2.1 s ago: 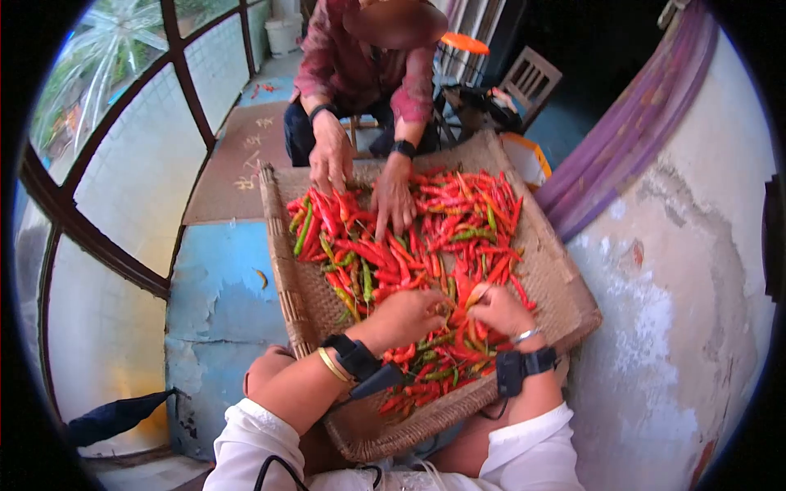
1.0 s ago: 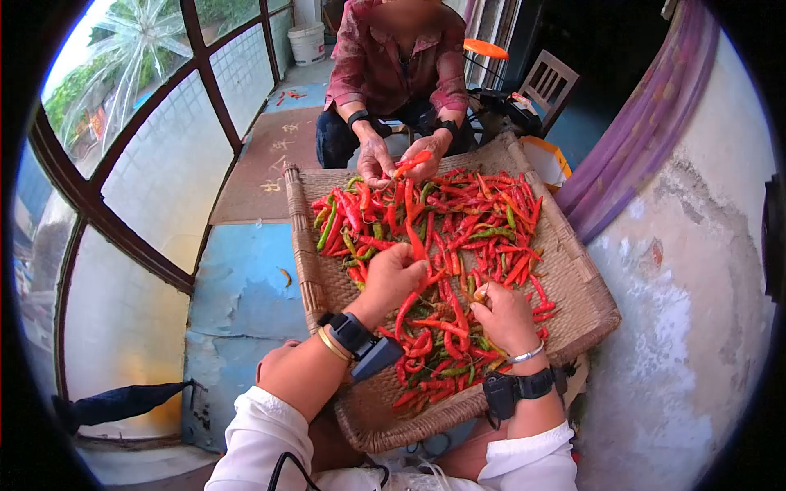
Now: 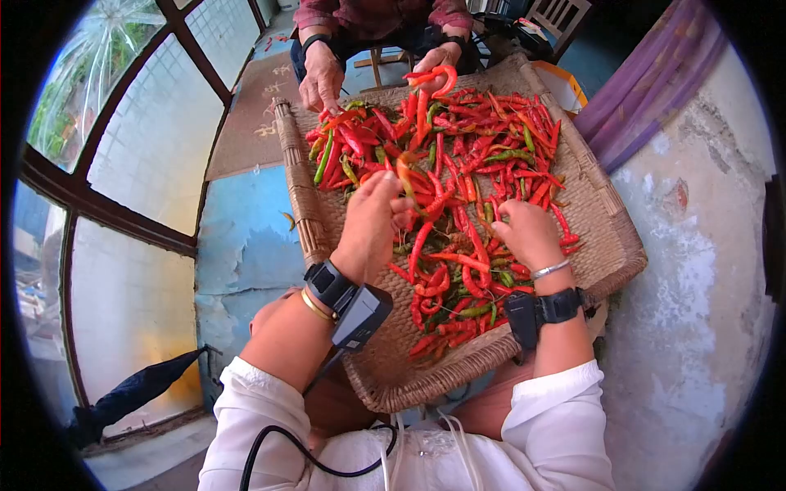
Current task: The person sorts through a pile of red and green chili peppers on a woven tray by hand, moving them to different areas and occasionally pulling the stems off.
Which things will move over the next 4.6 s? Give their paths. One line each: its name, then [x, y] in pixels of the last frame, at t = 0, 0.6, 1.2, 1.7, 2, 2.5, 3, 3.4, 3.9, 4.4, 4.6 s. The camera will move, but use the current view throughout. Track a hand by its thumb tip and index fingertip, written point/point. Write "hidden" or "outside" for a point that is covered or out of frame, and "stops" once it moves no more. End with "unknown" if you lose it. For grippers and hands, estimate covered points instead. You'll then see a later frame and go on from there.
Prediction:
large red chili pepper: hidden [484, 222] [420, 184] hidden hidden hidden hidden hidden hidden hidden hidden
slim orange chili pepper: hidden hidden hidden hidden [477, 200] [477, 200] [482, 209] [472, 208] [379, 182] hidden hidden
small green chili pepper: hidden hidden hidden hidden hidden hidden hidden hidden [492, 219] [431, 179] [392, 157]
left hand: [393, 174]/[399, 174] [462, 232]/[462, 223] [428, 188]/[447, 208] [411, 200]/[426, 205] [411, 196]/[418, 195] [449, 208]/[455, 211] [474, 246]/[473, 235] [480, 242]/[477, 248] [400, 177]/[423, 186] [433, 187]/[438, 197] [381, 160]/[412, 173]
right hand: [494, 225]/[507, 216] [479, 211]/[481, 219] [441, 242]/[437, 245] [446, 220]/[441, 190] [500, 237]/[505, 224] [506, 244]/[510, 238] [488, 233]/[496, 231] [477, 222]/[479, 229] [500, 206]/[495, 203] [530, 212]/[533, 209] [533, 237]/[541, 231]

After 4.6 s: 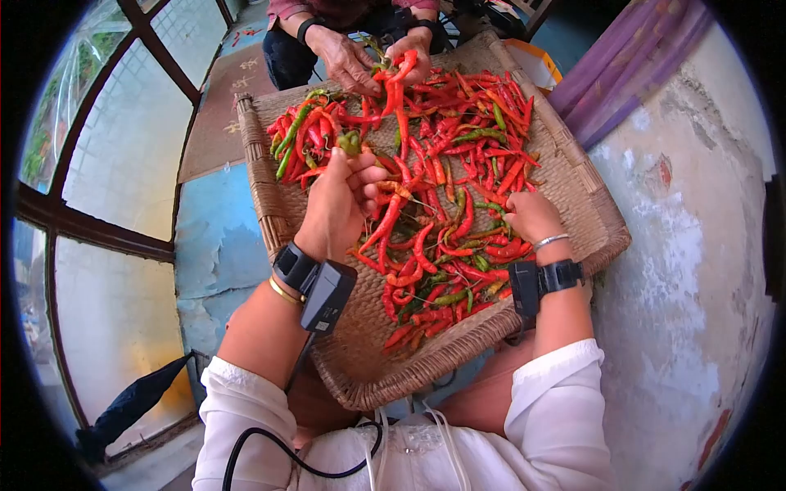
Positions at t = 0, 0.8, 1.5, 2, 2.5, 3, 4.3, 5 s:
long green chili pepper: hidden [414, 191] [324, 156] stops
red chili pepper with stem: hidden hidden hidden [446, 210] [426, 201] [354, 164] hidden hidden
left hand: [337, 149]/[371, 159] [441, 207]/[444, 222] [364, 160]/[376, 165] [442, 221]/[445, 215] [430, 216]/[427, 215] [368, 166]/[346, 140] [427, 205]/[424, 206] [349, 172]/[349, 159]
right hand: [507, 218]/[515, 211] [444, 209]/[444, 219] [462, 237]/[464, 223] [447, 201]/[440, 206] [440, 177]/[435, 197] [432, 211]/[435, 200] [471, 177]/[470, 181] [491, 141]/[502, 98]

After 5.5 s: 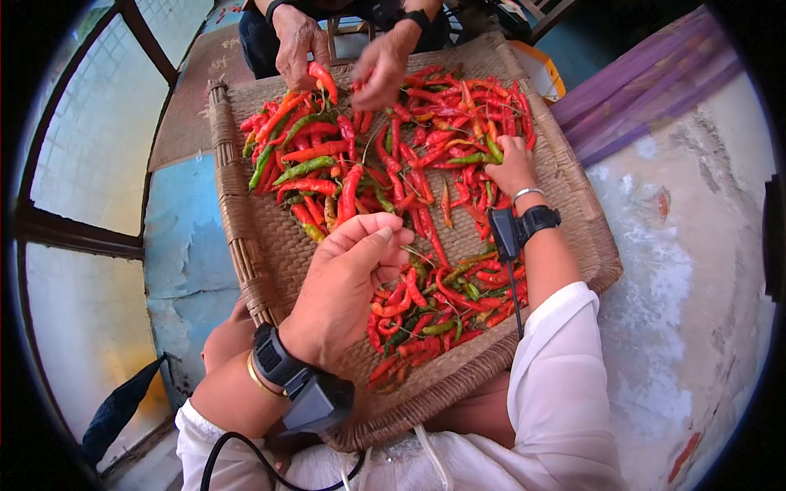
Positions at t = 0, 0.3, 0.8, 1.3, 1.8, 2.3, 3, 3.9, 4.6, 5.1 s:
curved green chili pepper: [472, 158] [456, 194] hidden hidden hidden hidden hidden hidden hidden hidden
long orange chili pepper: hidden hidden hidden [440, 234] [333, 168] [320, 181] stops
thick green chili pepper: hidden hidden hidden hidden [434, 237] [427, 251] hidden [341, 201] [304, 221] hidden
left hand: [382, 227]/[395, 220] [396, 230]/[406, 228] [399, 224]/[410, 224] [422, 248]/[427, 231] [316, 178]/[302, 140] [424, 268]/[422, 248] [342, 203]/[335, 178] [308, 216]/[302, 200] [412, 267]/[427, 244] [340, 169]/[325, 144]
right hand: [487, 167]/[497, 142] [475, 197]/[481, 176] [424, 262]/[437, 232] [457, 252]/[448, 243] [429, 263]/[421, 242] [440, 232]/[425, 237] [430, 267]/[433, 258] [435, 252]/[447, 247] [427, 272]/[434, 284] [410, 291]/[413, 279]

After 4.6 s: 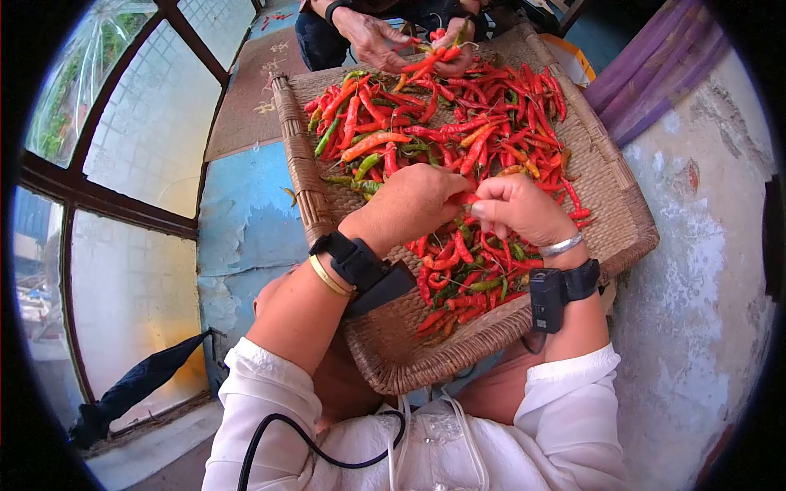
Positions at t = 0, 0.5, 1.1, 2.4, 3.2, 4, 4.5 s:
orange-red chili pepper: hidden hidden hidden hidden [503, 165] [490, 158] [406, 129]
left hand: [459, 205]/[471, 185] [397, 121]/[384, 108] [464, 194]/[470, 176] [443, 187]/[439, 175] [478, 209]/[476, 185] [480, 186]/[480, 202] [396, 130]/[427, 143]
right hand: [472, 206]/[478, 220] [458, 243]/[461, 235] [466, 196]/[460, 198] [488, 172]/[487, 168] [491, 168]/[484, 175] [483, 159]/[479, 166] [463, 207]/[467, 199]

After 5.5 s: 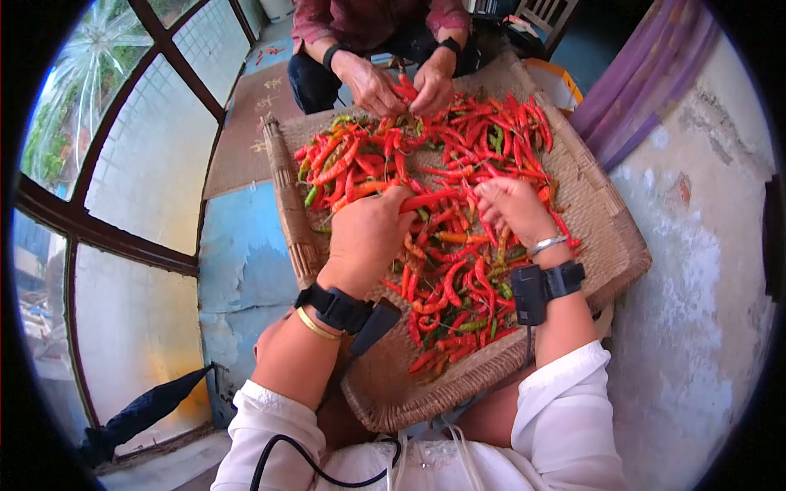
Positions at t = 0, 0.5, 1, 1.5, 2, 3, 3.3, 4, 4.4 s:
long red chili pepper: [426, 200] [387, 195] [383, 212] hidden hidden hidden hidden hidden hidden
red chili pepper: hidden hidden hidden hidden hidden [480, 235] [484, 220] [414, 177] hidden
left hand: [411, 218]/[401, 199] [418, 228]/[413, 207] [437, 249]/[436, 237] [392, 221]/[380, 201] [451, 232]/[443, 221] [474, 257]/[472, 237] [479, 242]/[471, 234] [418, 186]/[407, 169] [389, 194]/[379, 172]
right hand: [479, 192]/[478, 207] [474, 211]/[473, 207] [468, 235]/[458, 239] [494, 206]/[493, 179] [502, 202]/[499, 192] [493, 228]/[491, 224] [499, 206]/[499, 203] [496, 230]/[496, 214] [505, 212]/[503, 210]

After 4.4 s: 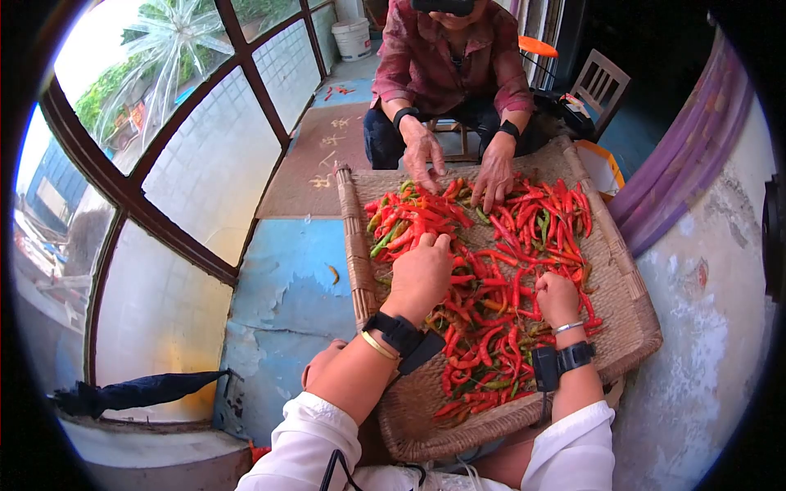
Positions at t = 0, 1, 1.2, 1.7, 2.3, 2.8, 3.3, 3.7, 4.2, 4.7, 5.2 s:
red chili pepper: hidden [509, 307] [512, 281] hidden hidden hidden hidden hidden hidden hidden hidden
red chili pepper: hidden hidden hidden [528, 295] [509, 292] hidden hidden hidden hidden hidden hidden
long red chili pepper: hidden hidden hidden hidden hidden hidden hidden hidden [523, 284] [513, 274] [486, 275]
left hand: [452, 263]/[446, 242] [503, 318]/[498, 299] [503, 288]/[485, 287] [456, 264]/[442, 265] [500, 304]/[499, 290] [469, 260]/[462, 248] [506, 306]/[503, 297] [508, 312]/[505, 303] [507, 308]/[503, 303] [507, 303]/[497, 293] [460, 268]/[450, 242]
right hand: [542, 289]/[541, 287] [513, 303]/[508, 300] [552, 273]/[522, 268] [514, 294]/[511, 287] [515, 284]/[511, 279] [546, 278]/[550, 269] [527, 296]/[529, 289] [516, 303]/[523, 288] [519, 291]/[520, 294] [516, 288]/[511, 294] [509, 288]/[505, 274]

